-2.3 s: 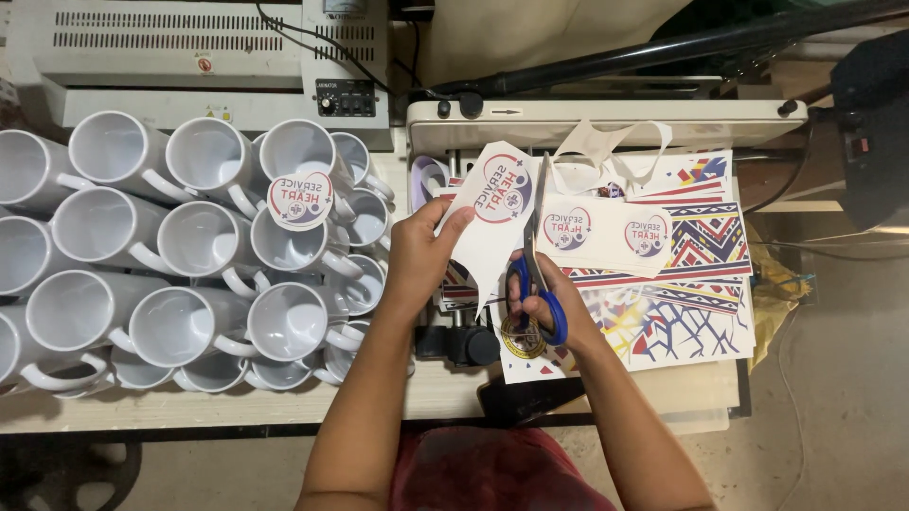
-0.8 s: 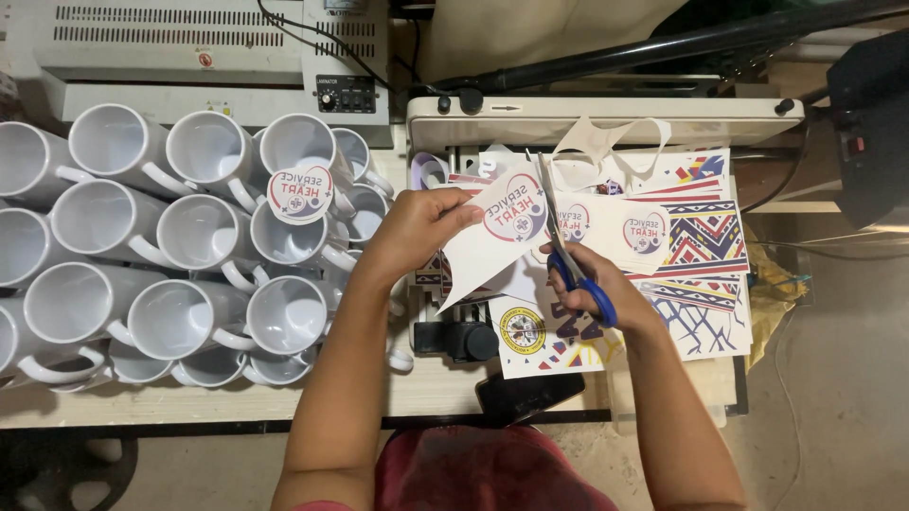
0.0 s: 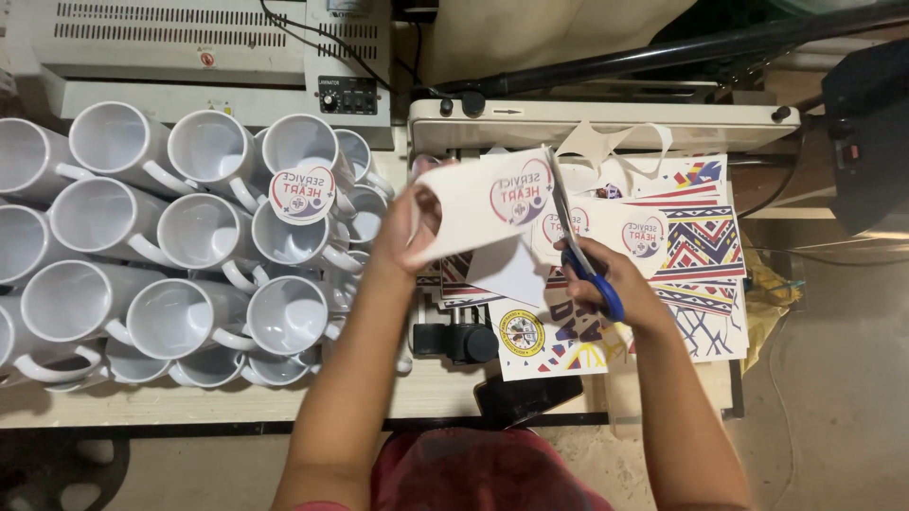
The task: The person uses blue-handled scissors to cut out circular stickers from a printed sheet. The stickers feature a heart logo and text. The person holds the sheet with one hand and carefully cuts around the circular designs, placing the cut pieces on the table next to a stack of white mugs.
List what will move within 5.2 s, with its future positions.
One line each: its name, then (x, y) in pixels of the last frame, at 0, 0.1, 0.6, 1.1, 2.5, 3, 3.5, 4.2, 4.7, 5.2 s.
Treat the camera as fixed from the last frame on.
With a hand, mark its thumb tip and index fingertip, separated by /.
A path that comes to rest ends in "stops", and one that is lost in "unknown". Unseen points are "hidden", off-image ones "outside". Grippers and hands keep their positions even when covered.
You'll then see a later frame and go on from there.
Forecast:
blue-handled scissors: (575, 253) (569, 253) (548, 262) (548, 256) (541, 263) (535, 263) (509, 271) (536, 266) (561, 261) (577, 255)
heart logo sticker: (518, 193) (521, 182) (508, 186) (509, 191) (474, 202) (474, 208) (474, 219) (511, 226) (521, 224) (523, 230)
left hand: (426, 167)/(455, 179) (460, 210)/(473, 210) (481, 204)/(493, 207) (478, 205)/(490, 209) (447, 187)/(457, 182) (447, 190)/(457, 183) (447, 200)/(455, 192) (485, 205)/(491, 198) (500, 201)/(507, 192) (508, 197)/(513, 193)
right hand: (565, 293)/(557, 251) (555, 289)/(548, 251) (543, 297)/(527, 256) (540, 287)/(529, 248) (548, 313)/(523, 260) (538, 315)/(517, 260) (525, 318)/(492, 271) (558, 309)/(508, 268) (571, 309)/(544, 267) (589, 307)/(556, 250)

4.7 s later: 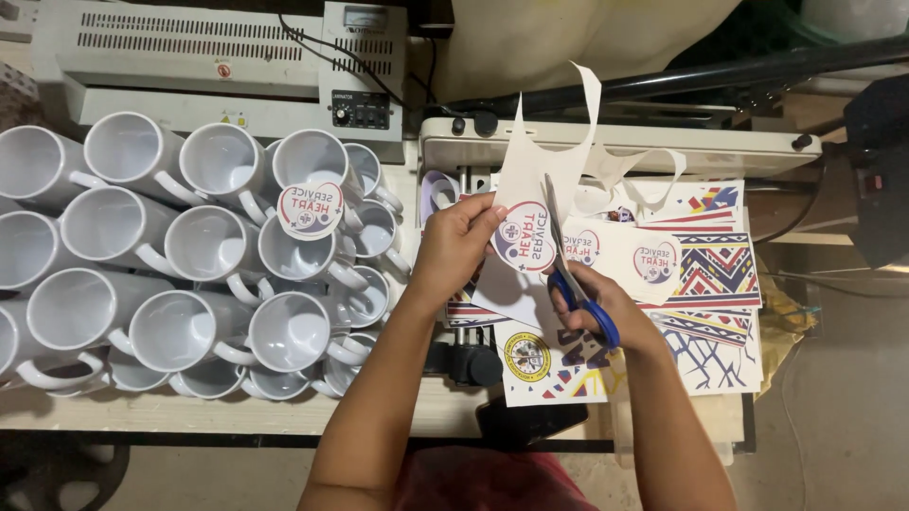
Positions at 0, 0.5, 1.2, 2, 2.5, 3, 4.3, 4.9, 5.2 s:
blue-handled scissors: (564, 274) (581, 269) (563, 254) (580, 257) (585, 261) (582, 263) (575, 266) stops
heart logo sticker: (524, 236) (525, 241) (513, 204) (521, 208) (525, 222) (527, 222) (518, 208) stops
white paper offcut with holes: hidden hidden (576, 156) (565, 189) (553, 195) (544, 188) (541, 166) (565, 180) (564, 180)
left hand: (503, 211)/(512, 202) (512, 208)/(518, 204) (509, 209)/(508, 197) (516, 216)/(525, 214) (521, 231)/(525, 235) (526, 221)/(528, 223) (512, 213)/(521, 209) (512, 212)/(520, 220) (510, 212)/(515, 224)
right hand: (571, 325)/(547, 279) (591, 323)/(560, 263) (564, 307)/(546, 256) (576, 305)/(564, 255) (588, 313)/(570, 256) (594, 317)/(565, 262) (581, 316)/(556, 264) stops

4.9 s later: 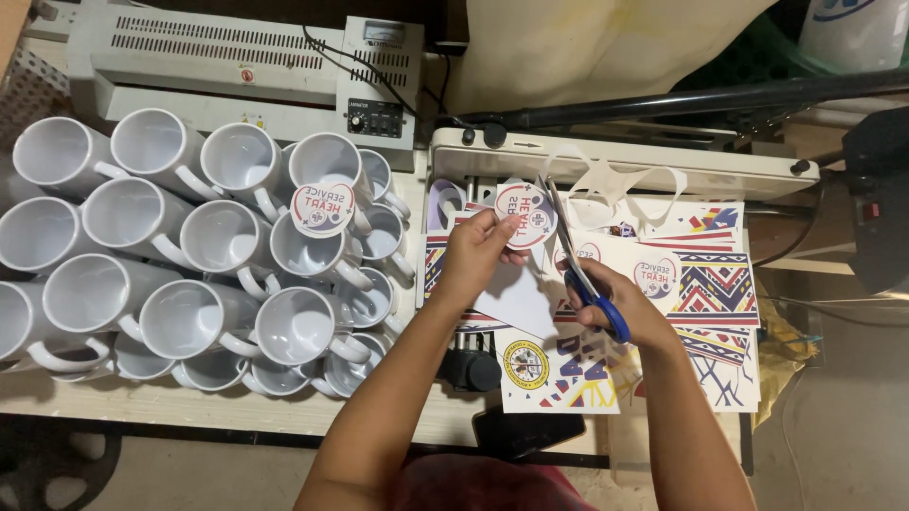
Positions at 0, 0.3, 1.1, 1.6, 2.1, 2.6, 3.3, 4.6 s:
blue-handled scissors: (577, 271) (574, 270) (576, 269) (574, 272) (593, 269) (678, 260) (654, 266) (620, 255)
heart logo sticker: (524, 216) (522, 218) (509, 207) (343, 194) (354, 196) (327, 205) stops
white paper offcut with holes: (568, 192) (567, 192) (557, 183) (542, 179) (542, 179) (542, 179) (562, 162) (567, 205)
left hand: (516, 220)/(524, 229) (514, 221)/(519, 233) (493, 209)/(496, 211) (324, 189)/(342, 171) (344, 174)/(349, 156) (574, 272)/(584, 246) (574, 263)/(585, 218) (580, 259)/(579, 261)
right hand: (582, 321)/(561, 271) (581, 319)/(557, 269) (576, 311)/(561, 271) (580, 309)/(559, 271) (598, 306)/(585, 272) (642, 274)/(681, 245) (621, 291)/(662, 263) (591, 271)/(624, 244)

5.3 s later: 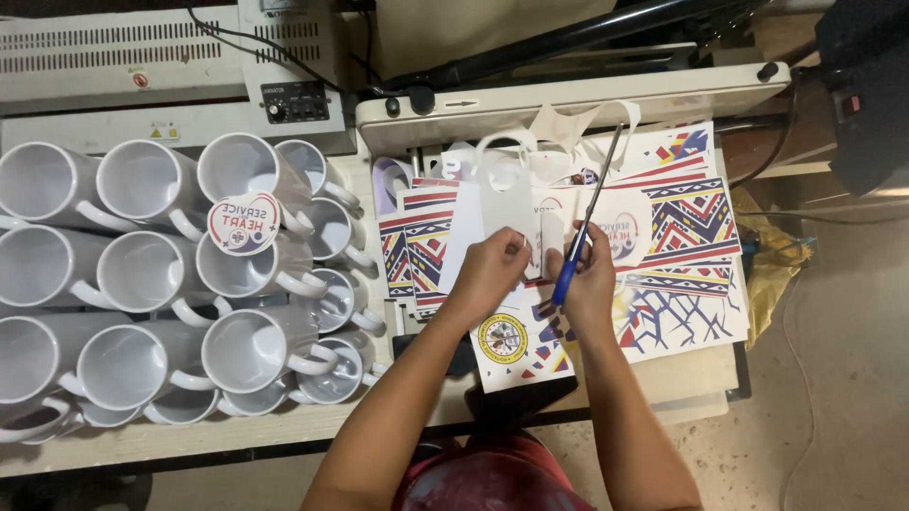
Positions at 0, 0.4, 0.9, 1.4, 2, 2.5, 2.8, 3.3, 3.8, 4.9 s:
blue-handled scissors: (581, 237) (554, 243) (544, 246) (526, 253) (535, 236) (516, 218) (484, 229) (584, 216) (627, 196) (456, 268)
white paper offcut with holes: (507, 196) (493, 225) (479, 226) (463, 225) (478, 229) (485, 228) hidden hidden hidden hidden
paper strip with two heart logos: hidden (522, 293) (500, 310) (492, 303) (501, 311) (507, 321) stops
heart logo sticker: hidden hidden hidden hidden hidden hidden (446, 235) (437, 216) (418, 200) (422, 172)
left hand: (531, 251)/(527, 253) (479, 293)/(470, 290) (443, 273)/(428, 270) (434, 272)/(427, 250) (442, 293)/(435, 275) (465, 263)/(452, 243) (462, 248)/(453, 217) (418, 226)/(435, 212) (417, 218)/(423, 211) (428, 207)/(442, 218)
right hand: (550, 252)/(576, 224) (523, 269)/(548, 235) (511, 269)/(543, 241) (494, 272)/(524, 243) (504, 257)/(535, 225) (488, 243)/(513, 205) (465, 264)/(478, 214) (551, 227)/(579, 203) (578, 209)/(623, 174) (448, 322)/(436, 259)

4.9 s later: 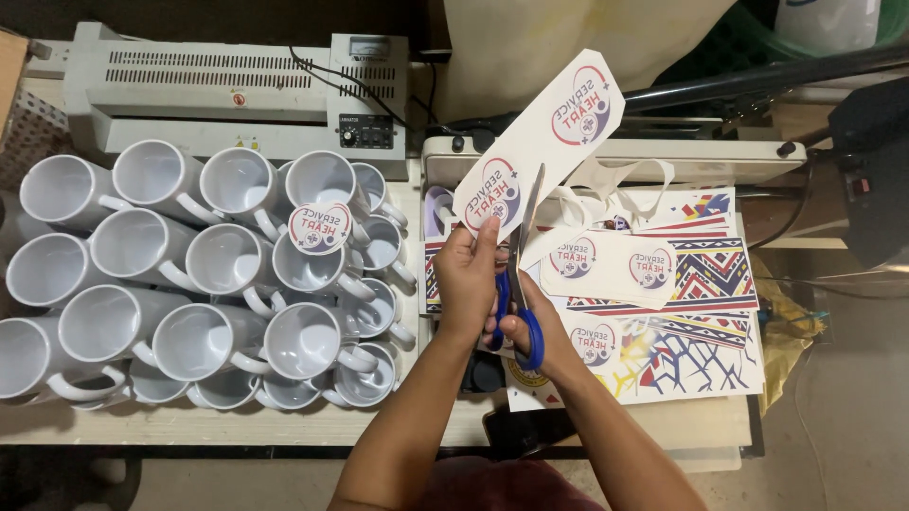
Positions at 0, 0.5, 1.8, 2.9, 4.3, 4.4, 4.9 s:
blue-handled scissors: (513, 280) (518, 277) (547, 275) (569, 281) (564, 288) (563, 290) (548, 288)
heart logo sticker: (491, 194) (490, 194) (509, 222) (507, 237) (510, 229) (512, 229) (518, 233)
left hand: (494, 224)/(502, 235) (489, 220)/(498, 224) (496, 231)/(507, 234) (492, 231)/(499, 233) (508, 243)/(510, 239) (511, 244)/(517, 245) (519, 247)/(521, 252)
right hand: (506, 324)/(491, 272) (497, 316)/(505, 274) (540, 318)/(527, 271) (571, 338)/(556, 283) (575, 345)/(549, 292) (581, 349)/(546, 293) (561, 334)/(528, 289)

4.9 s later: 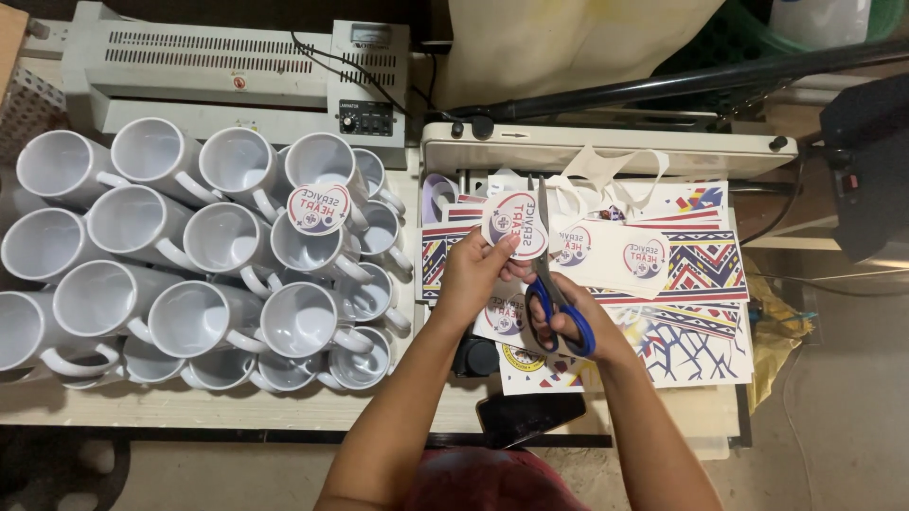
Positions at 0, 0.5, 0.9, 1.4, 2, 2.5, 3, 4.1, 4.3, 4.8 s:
blue-handled scissors: (544, 280) (539, 274) (549, 276) (554, 279) (563, 281) (577, 276) (595, 272) (565, 276) stops
heart logo sticker: (516, 226) (515, 232) (512, 236) (509, 242) (504, 244) (520, 245) (539, 247) (509, 237) (504, 234) (514, 243)
left hand: (516, 239)/(519, 245) (516, 246)/(520, 249) (507, 246)/(512, 250) (500, 243)/(504, 246) (491, 238)/(492, 254) (512, 240)/(504, 256) (531, 242)/(525, 256) (502, 219)/(503, 226) (499, 207)/(501, 209) (513, 215)/(513, 216)
right hand: (557, 324)/(524, 282) (563, 315)/(515, 271) (554, 323)/(532, 278) (564, 332)/(537, 281) (572, 336)/(550, 282) (598, 330)/(561, 279) (620, 325)/(573, 276) (571, 327)/(551, 279) stops

